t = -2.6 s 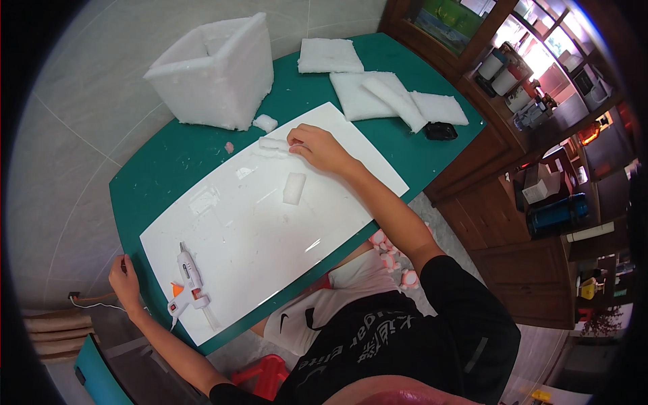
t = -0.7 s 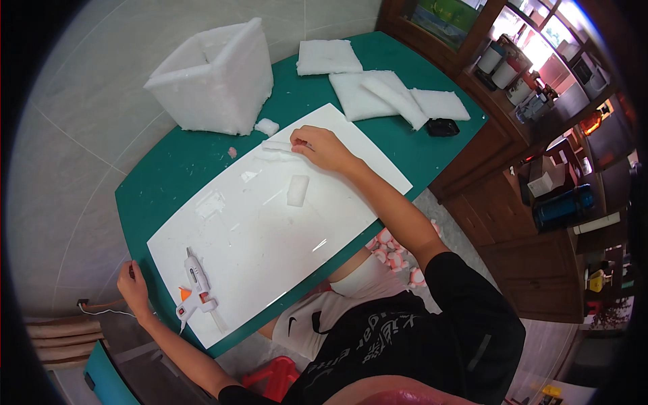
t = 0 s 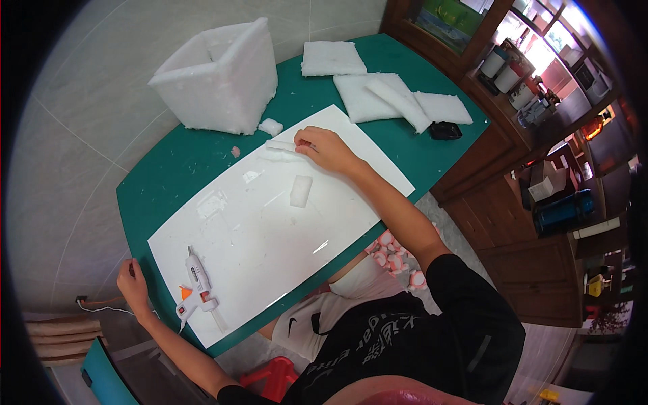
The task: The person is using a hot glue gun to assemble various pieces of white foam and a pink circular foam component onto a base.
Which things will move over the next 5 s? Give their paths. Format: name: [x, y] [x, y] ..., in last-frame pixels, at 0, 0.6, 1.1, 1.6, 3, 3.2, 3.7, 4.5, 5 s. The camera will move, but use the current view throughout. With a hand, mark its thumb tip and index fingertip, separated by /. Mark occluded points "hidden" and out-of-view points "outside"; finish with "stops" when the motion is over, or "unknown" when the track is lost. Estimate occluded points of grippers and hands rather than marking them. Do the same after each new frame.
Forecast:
long narrow white foam strip: [290, 147] [290, 145] [291, 144] [292, 143] [294, 142] [297, 140] [307, 126] [304, 129] [299, 137]
left hand: [132, 259]/[133, 262] [131, 260]/[132, 263] [132, 259]/[132, 262] [133, 258]/[133, 261] [135, 258]/[134, 261] [134, 256]/[134, 258] [143, 246]/[142, 250] [142, 250]/[143, 254] [129, 258]/[130, 259]
right hand: [297, 148]/[299, 145] [300, 146]/[301, 142] [300, 146]/[302, 142] [302, 143]/[302, 139] [303, 145]/[305, 139] [306, 142]/[307, 137] [317, 131]/[317, 127] [314, 127]/[314, 123] [309, 134]/[310, 130]

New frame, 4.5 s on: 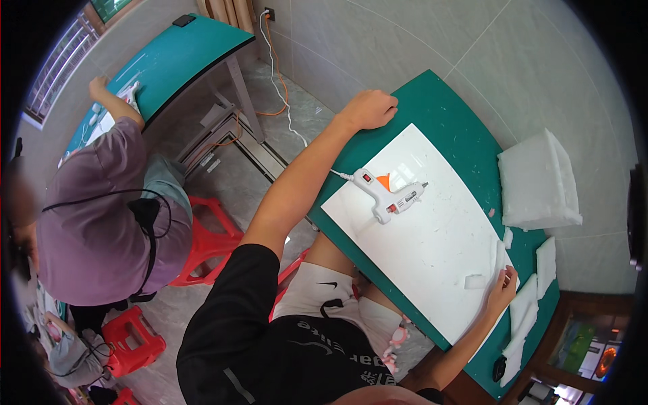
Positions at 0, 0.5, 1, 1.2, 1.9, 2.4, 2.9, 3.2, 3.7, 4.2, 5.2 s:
long narrow white foam strip: [501, 262] [498, 262] [498, 258] [501, 257] [501, 252] [501, 252] [495, 251] [496, 248] [494, 245] [505, 247] [500, 250]
left hand: [395, 111]/[388, 110] [389, 96]/[384, 95] [393, 96]/[387, 93] [395, 89]/[390, 85] [372, 75]/[365, 69] [372, 79]/[365, 72] [395, 92]/[385, 86] [402, 94]/[393, 88] [395, 76]/[387, 78] [410, 82]/[405, 84] [378, 84]/[371, 82]
right hand: [504, 272]/[505, 269] [502, 271]/[503, 270] [500, 267]/[502, 266] [501, 265]/[503, 263] [505, 258]/[505, 256] [504, 256]/[506, 254] [496, 258]/[498, 256] [491, 256]/[495, 254] [497, 253]/[498, 252] [504, 254]/[507, 252] [502, 259]/[504, 257]

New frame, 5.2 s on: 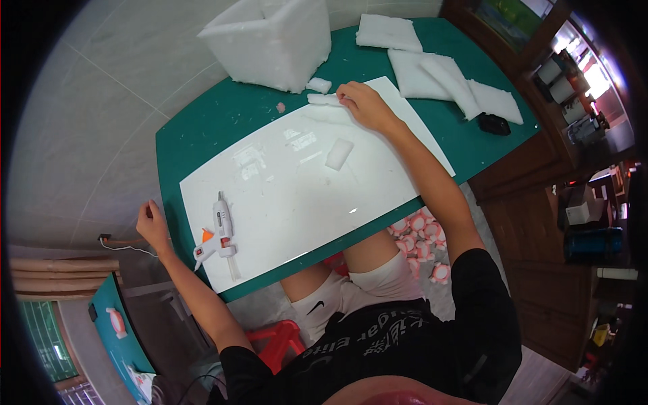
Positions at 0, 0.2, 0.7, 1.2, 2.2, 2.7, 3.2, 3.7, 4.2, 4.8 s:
long narrow white foam strip: [332, 100] [334, 101] [335, 97] [333, 101] [339, 98] [340, 98] [337, 99] [336, 102] [330, 120] [330, 123]
left hand: [151, 200]/[151, 203] [152, 200]/[153, 203] [157, 197]/[157, 200] [156, 201]/[156, 203] [161, 194]/[161, 196] [165, 192]/[163, 193] [165, 193]/[163, 195] [163, 195]/[161, 198] [163, 195]/[162, 197] [186, 232]/[182, 218]
right hand: [344, 99]/[342, 96] [343, 99]/[341, 97] [344, 99]/[348, 96] [344, 100]/[349, 98] [350, 95]/[354, 92] [350, 94]/[356, 92] [349, 95]/[354, 93] [345, 102]/[350, 96] [344, 111]/[346, 106] [321, 88]/[321, 71]

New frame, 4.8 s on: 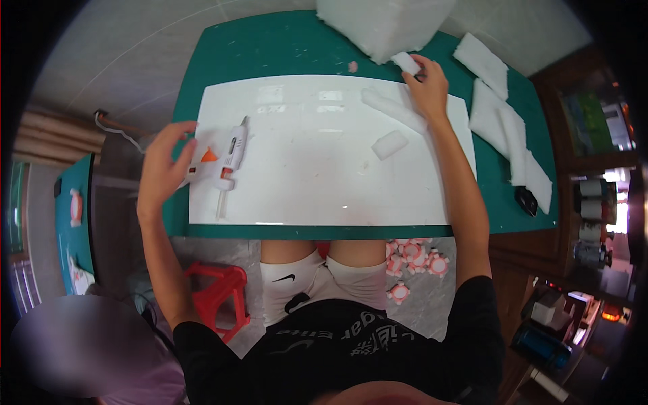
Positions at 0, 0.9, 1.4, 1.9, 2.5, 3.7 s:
small white foam scrap: [406, 64] [352, 123] [356, 121] [349, 126] stops
small rectangular white foam block: [389, 145] [328, 124] [331, 126] [321, 129] stops
white hot glue gun: [232, 160] [225, 142] [261, 105] [257, 123] [261, 127] [263, 126]
left hand: [191, 141]/[194, 124] [210, 154]/[216, 133] [256, 116]/[251, 105] [246, 128]/[244, 115] [250, 131]/[244, 123] [255, 132]/[247, 125]
right hand: [402, 72]/[411, 57] [337, 132]/[330, 100] [338, 132]/[333, 94] [332, 140]/[325, 99] [333, 142]/[322, 104] [332, 141]/[335, 120]

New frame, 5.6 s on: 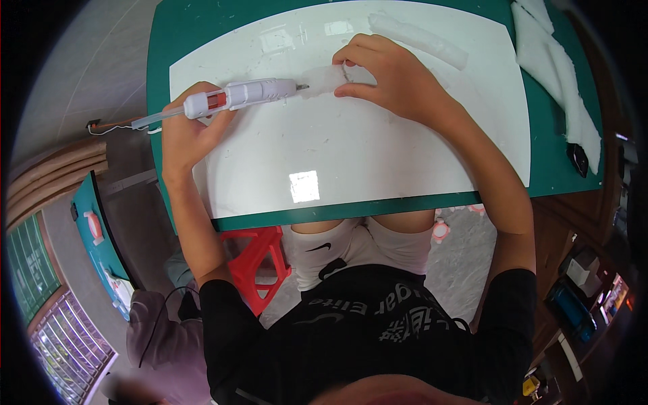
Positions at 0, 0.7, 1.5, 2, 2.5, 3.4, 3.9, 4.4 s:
white hot glue gun: [239, 95] [246, 95] [242, 92] [250, 91] [248, 87] [245, 86] [231, 85] [245, 82]

